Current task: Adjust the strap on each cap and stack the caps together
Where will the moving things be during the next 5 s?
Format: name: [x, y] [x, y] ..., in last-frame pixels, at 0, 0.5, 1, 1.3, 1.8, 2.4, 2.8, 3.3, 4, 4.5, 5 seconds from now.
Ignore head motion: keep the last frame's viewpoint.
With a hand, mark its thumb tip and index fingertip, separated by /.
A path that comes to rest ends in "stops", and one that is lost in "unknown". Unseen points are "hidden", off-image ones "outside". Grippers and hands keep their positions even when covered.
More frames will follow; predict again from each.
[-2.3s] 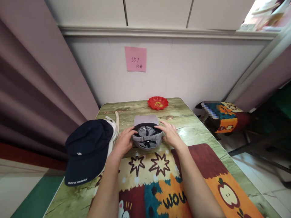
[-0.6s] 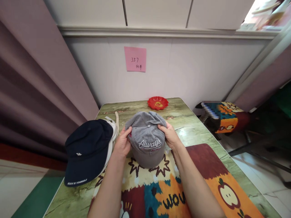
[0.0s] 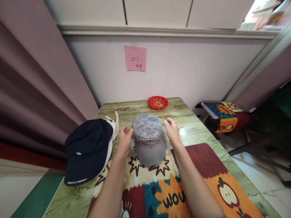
gray baseball cap: [148, 138] [146, 136] [147, 136] [147, 134] [149, 135] [147, 133] [173, 111] [188, 125] [190, 124] [190, 127] [190, 127]
left hand: [133, 128]/[129, 124] [147, 136]/[148, 132] [144, 136]/[143, 131] [142, 136]/[141, 129] [138, 133]/[138, 127] [131, 132]/[134, 128] [132, 131]/[135, 128] [133, 132]/[137, 130] [134, 132]/[138, 131] [135, 134]/[139, 133] [136, 135]/[140, 135]
right hand: [165, 120]/[166, 118] [149, 135]/[146, 133] [158, 130]/[154, 128] [157, 132]/[154, 128] [166, 130]/[166, 127] [155, 146]/[156, 145] [184, 112]/[184, 110] [205, 133]/[203, 129] [197, 137]/[198, 136] [202, 149]/[201, 146] [155, 131]/[154, 132]

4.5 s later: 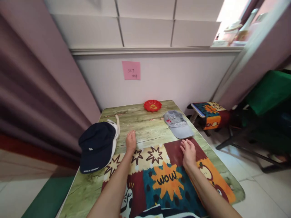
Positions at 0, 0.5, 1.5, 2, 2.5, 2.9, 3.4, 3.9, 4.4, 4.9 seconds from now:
navy baseball cap: [96, 146] [96, 146] [100, 145] [100, 145] [113, 129] [144, 138] [149, 142] [147, 140] [148, 126] [148, 138]
left hand: [133, 133]/[137, 132] [134, 134]/[137, 134] [95, 130]/[92, 128] [96, 131]/[96, 130] [105, 120]/[105, 120] [135, 123]/[133, 123] [128, 131]/[142, 130] [121, 126]/[136, 120] [133, 122]/[133, 118] [138, 138]/[140, 134]
right hand: [185, 141]/[185, 139] [149, 129]/[149, 131] [148, 135]/[147, 136] [148, 134]/[147, 136] [146, 132]/[141, 130] [151, 132]/[145, 129] [158, 123]/[150, 128] [162, 120]/[151, 123] [160, 123]/[161, 118] [157, 128]/[154, 133]

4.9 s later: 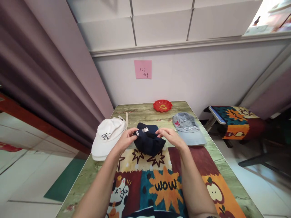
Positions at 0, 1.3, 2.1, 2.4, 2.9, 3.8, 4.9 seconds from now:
left hand: [139, 138]/[141, 134] [148, 130]/[148, 131] [141, 128]/[138, 130] [142, 129]/[140, 130] [146, 131]/[144, 131] stops
right hand: [160, 131]/[156, 135] [149, 132]/[150, 134] [159, 124]/[156, 126] [160, 125]/[158, 124] [153, 129]/[153, 133] [152, 130]/[152, 135] [152, 131]/[151, 135]

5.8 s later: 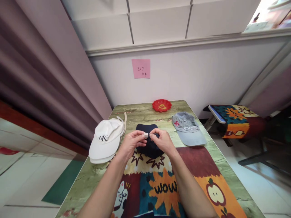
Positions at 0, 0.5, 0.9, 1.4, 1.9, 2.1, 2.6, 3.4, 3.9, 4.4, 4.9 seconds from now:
left hand: [147, 136]/[145, 135] [145, 137]/[143, 137] [145, 137]/[144, 136] [146, 138]/[144, 137] [147, 139]/[145, 139] [146, 138]/[144, 138] [147, 138]/[145, 139] [147, 139]/[145, 138] [146, 139]/[144, 139] [146, 141]/[144, 140] [145, 137]/[144, 133]
right hand: [151, 134]/[150, 137] [148, 137]/[147, 137] [151, 136]/[150, 138] [148, 136]/[147, 138] [149, 138]/[148, 141] [151, 138]/[150, 140] [153, 137]/[152, 139] [149, 137]/[149, 139] [154, 138]/[154, 140] [149, 141]/[150, 142] [149, 140]/[149, 143]

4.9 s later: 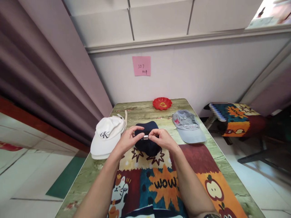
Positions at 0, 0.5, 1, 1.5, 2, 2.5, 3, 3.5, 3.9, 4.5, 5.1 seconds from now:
left hand: [145, 134]/[144, 130] [146, 138]/[146, 139] [146, 137]/[145, 139] [147, 137]/[147, 134] [146, 138]/[146, 134] [146, 137]/[145, 133] [147, 138]/[146, 134] [146, 136]/[145, 139] [141, 137]/[140, 138] [141, 138]/[141, 139] [143, 138]/[143, 140]
right hand: [149, 137]/[149, 140] [150, 137]/[148, 139] [149, 137]/[148, 139] [149, 135]/[149, 138] [150, 136]/[148, 138] [149, 135]/[148, 137] [150, 135]/[148, 137] [149, 136]/[147, 138] [155, 128]/[151, 136] [149, 139]/[149, 141] [146, 139]/[146, 142]

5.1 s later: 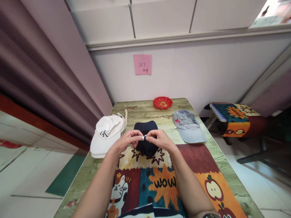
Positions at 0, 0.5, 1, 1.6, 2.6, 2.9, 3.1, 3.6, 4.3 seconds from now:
left hand: [143, 138]/[143, 139] [144, 138]/[144, 139] [143, 137]/[142, 138] [141, 135]/[139, 136] [138, 130]/[141, 137] [141, 138]/[139, 139] [141, 138]/[139, 140] [139, 135]/[138, 138] [138, 135]/[137, 134]
right hand: [146, 138]/[146, 141] [146, 138]/[147, 141] [148, 135]/[148, 138] [153, 134]/[153, 137] [154, 131]/[151, 138] [150, 140]/[151, 143] [150, 140]/[152, 143] [151, 139]/[151, 141] [154, 134]/[153, 137]

